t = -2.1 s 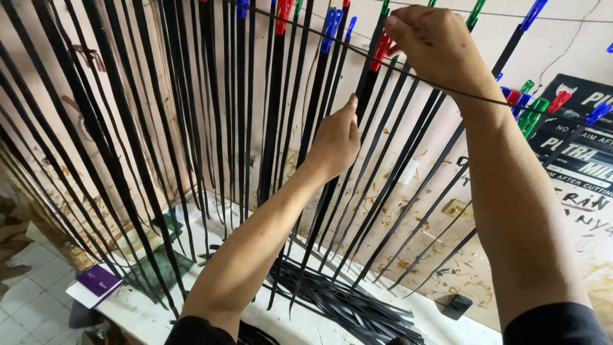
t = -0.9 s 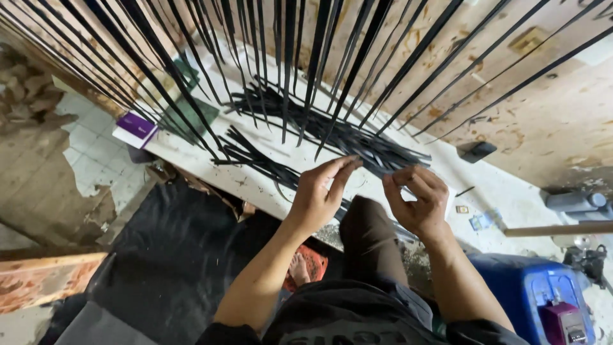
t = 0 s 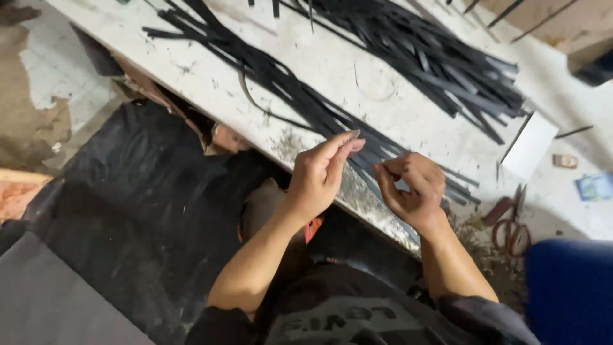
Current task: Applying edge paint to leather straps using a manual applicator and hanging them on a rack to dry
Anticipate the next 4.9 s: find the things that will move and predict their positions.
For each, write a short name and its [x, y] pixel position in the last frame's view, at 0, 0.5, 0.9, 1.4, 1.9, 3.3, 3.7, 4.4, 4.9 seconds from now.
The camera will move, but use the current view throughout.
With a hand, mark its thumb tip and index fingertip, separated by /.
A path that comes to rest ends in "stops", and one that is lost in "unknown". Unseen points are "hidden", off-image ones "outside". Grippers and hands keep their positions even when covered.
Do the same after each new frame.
black leather strap: hidden hidden hidden hidden [463, 162] [545, 113] [539, 229] [575, 269] [609, 292]
left hand: [348, 146]/[359, 133] [381, 194]/[383, 186] [405, 196]/[402, 190] [418, 144]/[418, 139] [455, 163]/[464, 157] [557, 159]/[558, 153] [552, 230]/[550, 220] [575, 271]/[580, 260] [608, 246]/[608, 245]
right hand: [383, 161]/[393, 185] [395, 197]/[404, 205] [386, 184]/[390, 182] [382, 173]/[386, 171] [462, 168]/[469, 168] [499, 219]/[498, 214] [522, 242]/[527, 236] [564, 278]/[562, 268] outside

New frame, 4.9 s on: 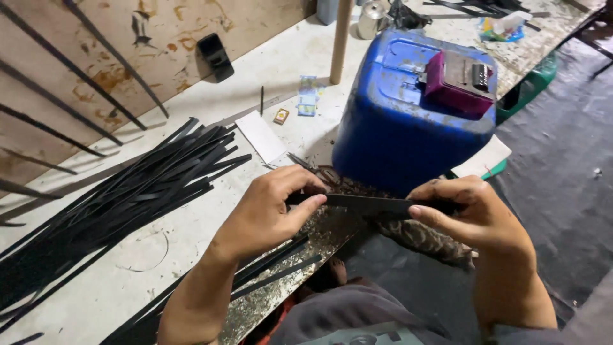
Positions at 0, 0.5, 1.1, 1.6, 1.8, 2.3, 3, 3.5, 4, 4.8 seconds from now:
black leather strap: [369, 204] [425, 164] [462, 85] [474, 70] [466, 69] [459, 68] [473, 73] [481, 71] [479, 77] [475, 76]
left hand: [324, 199]/[326, 193] [423, 164]/[420, 158] [427, 81]/[427, 67] [463, 70]/[463, 61] [452, 67]/[457, 60] [442, 67]/[448, 60] [455, 70]/[458, 68] [476, 73]/[476, 73] [461, 72]/[461, 73] [463, 75]/[464, 76]
right hand: [412, 212]/[408, 204] [429, 176]/[426, 167] [506, 107]/[508, 97] [490, 78]/[489, 72] [482, 72]/[482, 70] [474, 71]/[481, 71] [488, 77]/[495, 76] [491, 74]/[487, 72] [502, 78]/[501, 78] [489, 72]/[487, 76]

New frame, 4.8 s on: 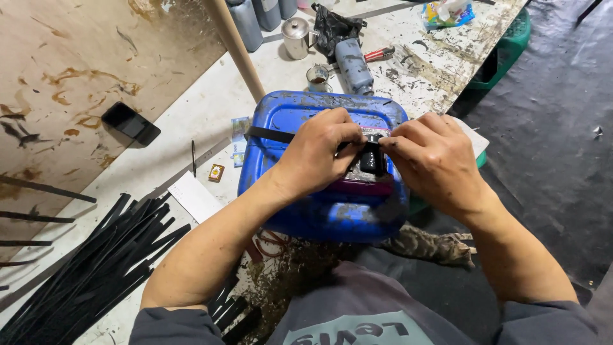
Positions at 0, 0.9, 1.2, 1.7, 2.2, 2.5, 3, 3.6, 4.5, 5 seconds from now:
right hand: [385, 142]/[385, 145] [399, 145]/[402, 148] [406, 147]/[408, 153] [402, 148]/[407, 151] [400, 147]/[407, 150] [386, 147]/[384, 146] [389, 144]/[392, 150] [389, 148]/[395, 152] [377, 147]/[385, 148] [381, 144]/[391, 148]

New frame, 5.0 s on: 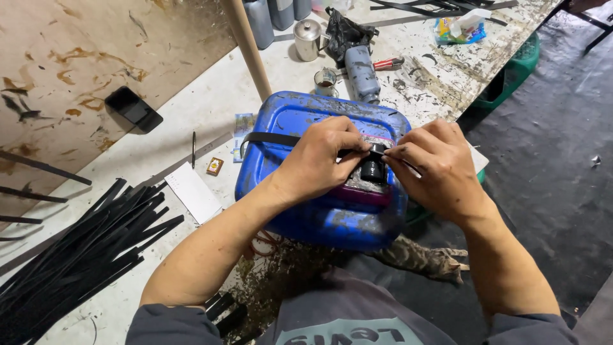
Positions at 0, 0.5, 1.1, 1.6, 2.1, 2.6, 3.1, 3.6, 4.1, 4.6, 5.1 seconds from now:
black leather strap: [376, 152] [378, 152] [385, 156] [382, 156] [385, 157] [386, 161] [388, 164] [385, 165] [402, 173] [423, 178] [425, 197]
left hand: [365, 154]/[368, 153] [365, 151]/[367, 151] [360, 151]/[362, 150] [364, 152]/[365, 150] [359, 155]/[362, 156] [361, 157]/[361, 154] [351, 159]/[354, 157] [357, 162]/[360, 158] [353, 171]/[390, 161] [364, 182]/[411, 169] [409, 214]/[395, 209]
right hand: [383, 153]/[393, 158] [385, 155]/[399, 160] [409, 161]/[422, 167] [398, 159]/[413, 165] [406, 159]/[414, 167] [408, 166]/[421, 169] [419, 171]/[431, 177] [397, 172]/[407, 168] [414, 175]/[429, 178] [439, 179]/[450, 186] [450, 211]/[462, 215]

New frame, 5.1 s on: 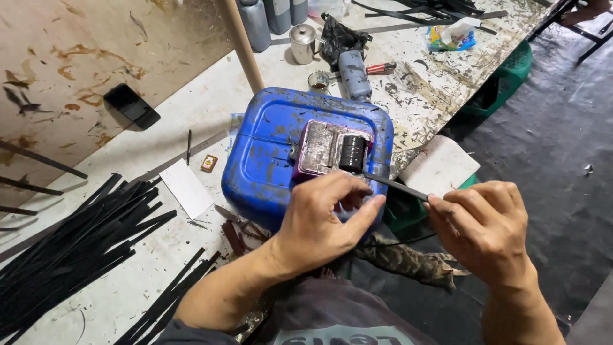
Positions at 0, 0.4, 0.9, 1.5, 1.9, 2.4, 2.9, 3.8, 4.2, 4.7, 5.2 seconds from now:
black leather strap: [402, 188] [379, 238] outside outside outside outside outside outside hidden hidden hidden
left hand: [381, 199]/[369, 195] [361, 236]/[350, 251] outside outside outside outside outside outside outside unknown
right hand: [426, 201]/[437, 205] [401, 253]/[405, 256] outside outside outside outside outside outside unknown

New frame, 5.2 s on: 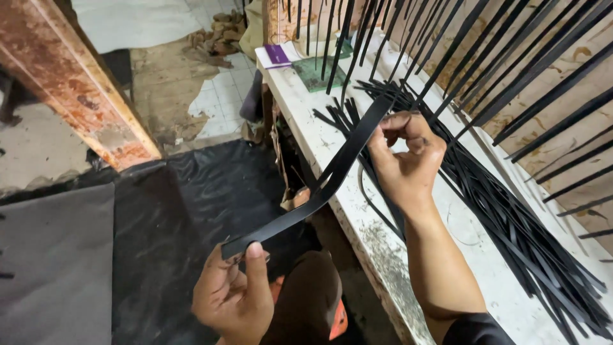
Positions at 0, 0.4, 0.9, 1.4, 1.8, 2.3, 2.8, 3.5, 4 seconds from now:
black leather strap: [352, 149] outside hidden hidden hidden hidden hidden hidden hidden
left hand: [254, 249]/[252, 244] outside/[254, 36] unknown
right hand: [375, 128]/[379, 128] outside outside outside unknown

